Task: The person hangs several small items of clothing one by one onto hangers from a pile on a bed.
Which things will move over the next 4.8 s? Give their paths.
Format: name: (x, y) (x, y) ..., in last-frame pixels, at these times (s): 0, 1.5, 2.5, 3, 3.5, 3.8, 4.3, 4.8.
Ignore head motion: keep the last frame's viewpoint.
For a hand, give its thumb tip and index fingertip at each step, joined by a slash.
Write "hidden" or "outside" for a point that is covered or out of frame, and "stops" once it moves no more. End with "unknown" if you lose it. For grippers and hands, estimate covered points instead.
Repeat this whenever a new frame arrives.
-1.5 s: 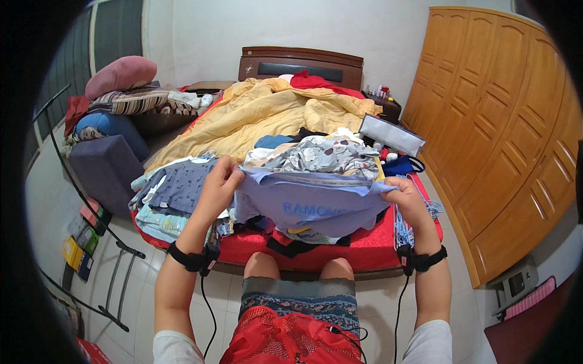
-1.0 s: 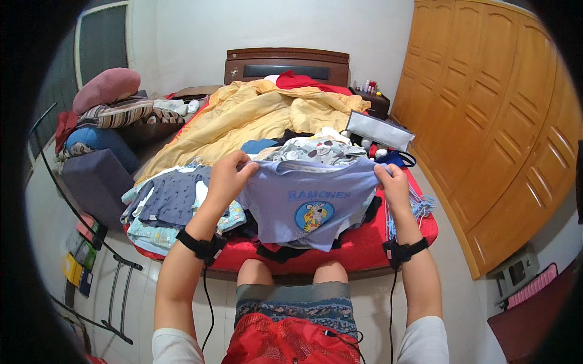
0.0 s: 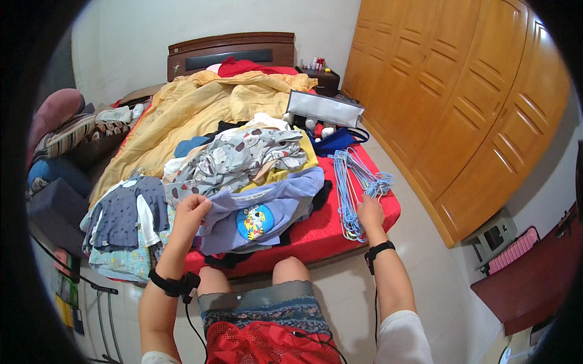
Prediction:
lavender Ramones T-shirt: (258, 214) (258, 216) (254, 221) (250, 229) (240, 229) (238, 232) (237, 227) (231, 226)
light blue hanger: (357, 187) (330, 188) (295, 214) (272, 210) (257, 206) (245, 206) (248, 199) (222, 192)
left hand: (209, 202)/(209, 205) (216, 217)/(214, 217) (213, 214)/(210, 207) (222, 216)/(219, 211) (226, 214)/(222, 209) (233, 216)/(231, 209) (221, 210)/(223, 201) (200, 206)/(199, 197)
right hand: (361, 204)/(366, 200) (356, 185)/(346, 188) (323, 215)/(321, 214) (296, 210)/(294, 208) (273, 206)/(275, 200) (265, 204)/(268, 196) (250, 241)/(251, 219) (266, 248)/(267, 226)

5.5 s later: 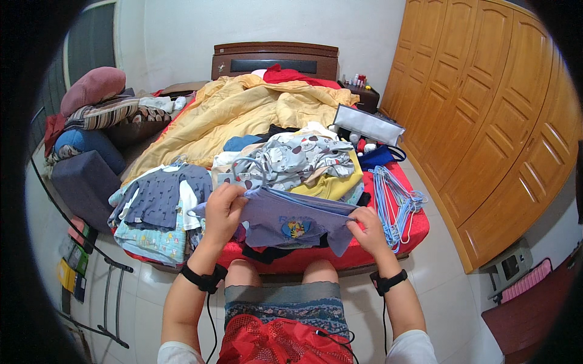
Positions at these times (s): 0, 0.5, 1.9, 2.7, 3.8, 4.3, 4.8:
lavender Ramones T-shirt: (291, 221) (288, 221) (288, 220) (257, 212) (163, 254) (161, 197) (161, 197)
light blue hanger: (270, 189) (269, 191) (315, 183) (259, 155) (142, 195) (169, 166) (169, 166)
left hand: (241, 200)/(241, 194) (244, 201)/(243, 196) (227, 202)/(225, 197) (169, 195)/(177, 196) (148, 298)/(149, 295) (144, 241)/(129, 223) (242, 201)/(240, 178)
right hand: (349, 224)/(352, 220) (341, 220)/(342, 207) (347, 198)/(350, 203) (342, 183)/(340, 184) (199, 211)/(194, 212) (218, 191)/(219, 186) (281, 196)/(282, 191)

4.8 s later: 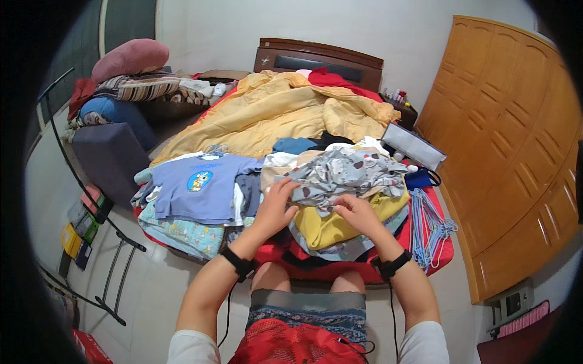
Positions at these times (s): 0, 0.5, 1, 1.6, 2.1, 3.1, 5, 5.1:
grey dog-print shirt: (344, 177) (340, 177) (335, 193) (337, 194) (338, 188) (342, 194) (321, 246) (322, 246)
left hand: (296, 208)/(298, 184) (314, 207)/(313, 200) (281, 232)/(281, 227) (349, 244)/(344, 204) (332, 219)/(335, 202) (323, 225)/(324, 211) (264, 219)/(260, 218) (265, 213)/(261, 213)
right hand: (336, 209)/(336, 203) (350, 214)/(352, 203) (369, 195)/(374, 191) (375, 206)/(372, 201) (370, 222)/(381, 191) (392, 214)/(393, 196) (386, 263)/(381, 258) (391, 258)/(383, 253)

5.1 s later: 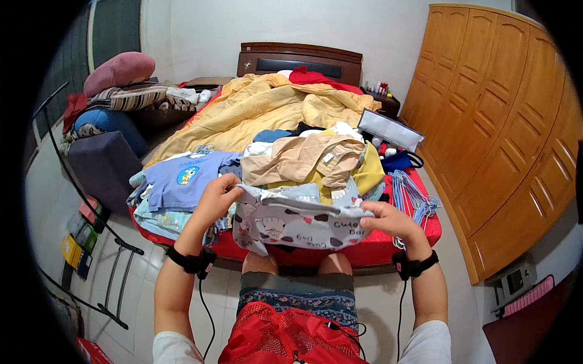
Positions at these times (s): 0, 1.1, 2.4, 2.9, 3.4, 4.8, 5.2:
grey dog-print shirt: (299, 223) (318, 205) (324, 212) (323, 214) (322, 216) (317, 221) (315, 221)
white wire hanger: (417, 204) (417, 204) (418, 200) (423, 169) (366, 209) (352, 199) (351, 198)
left hand: (242, 191)/(239, 192) (285, 164)/(279, 173) (296, 183)/(295, 186) (299, 189)/(298, 192) (299, 194)/(297, 195) (324, 206)/(326, 198) (306, 201)/(307, 192)
right hand: (360, 226)/(354, 222) (380, 181)/(375, 185) (419, 221)/(417, 222) (419, 204)/(419, 202) (398, 216)/(394, 219) (354, 205)/(350, 205) (362, 203)/(356, 202)

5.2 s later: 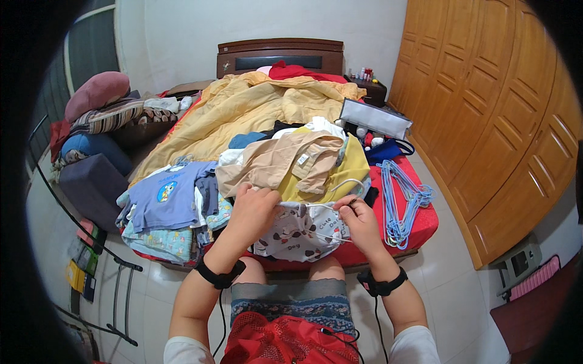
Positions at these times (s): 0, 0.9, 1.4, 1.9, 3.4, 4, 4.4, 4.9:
grey dog-print shirt: (291, 232) (287, 233) (283, 227) (293, 226) (288, 226) (248, 227) (201, 236) (171, 241)
white wire hanger: (319, 211) (314, 202) (295, 192) (270, 189) (301, 182) (251, 177) (183, 190) (138, 194)
left hand: (280, 211)/(279, 201) (294, 207)/(291, 198) (266, 194)/(266, 190) (242, 195)/(244, 193) (228, 202)/(227, 196) (174, 210)/(174, 211) (131, 229)/(135, 233) (140, 267)/(135, 252)
right hand: (341, 207)/(335, 207) (303, 227)/(305, 212) (310, 245)/(316, 239) (349, 227)/(351, 224) (348, 204)/(350, 206) (315, 200)/(319, 192) (269, 205)/(268, 206) (217, 201)/(212, 198)

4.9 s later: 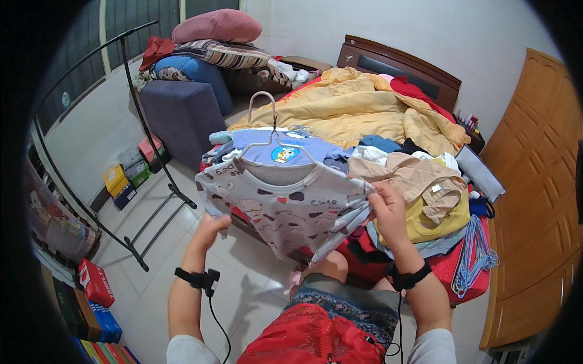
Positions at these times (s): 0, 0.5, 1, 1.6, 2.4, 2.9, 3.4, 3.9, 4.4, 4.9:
grey dog-print shirt: (284, 207) (258, 205) (283, 166) stops
white wire hanger: (274, 146) (261, 148) (301, 129) hidden hidden hidden hidden hidden hidden hidden
beige garment: (410, 180) (410, 180) (410, 180) (410, 181) (407, 204) (390, 217) (409, 231) (418, 226) (403, 214) (396, 222)
left hand: (229, 217)/(224, 197) (222, 240)/(215, 228) (270, 203)/(256, 171) (390, 206)/(398, 181) (381, 234)/(375, 229) (349, 215)/(345, 211) (347, 208)/(346, 203) (386, 187)/(379, 197) (390, 186)/(384, 174) (390, 229)/(392, 203)
right hand: (369, 194)/(363, 189) (333, 193)/(329, 193) (370, 174)/(370, 167) (441, 204)/(439, 195) (443, 222)/(448, 204) (429, 243)/(432, 240) (466, 227)/(453, 234) (485, 223)/(479, 232) (444, 231)/(457, 212) (450, 254)/(461, 242)

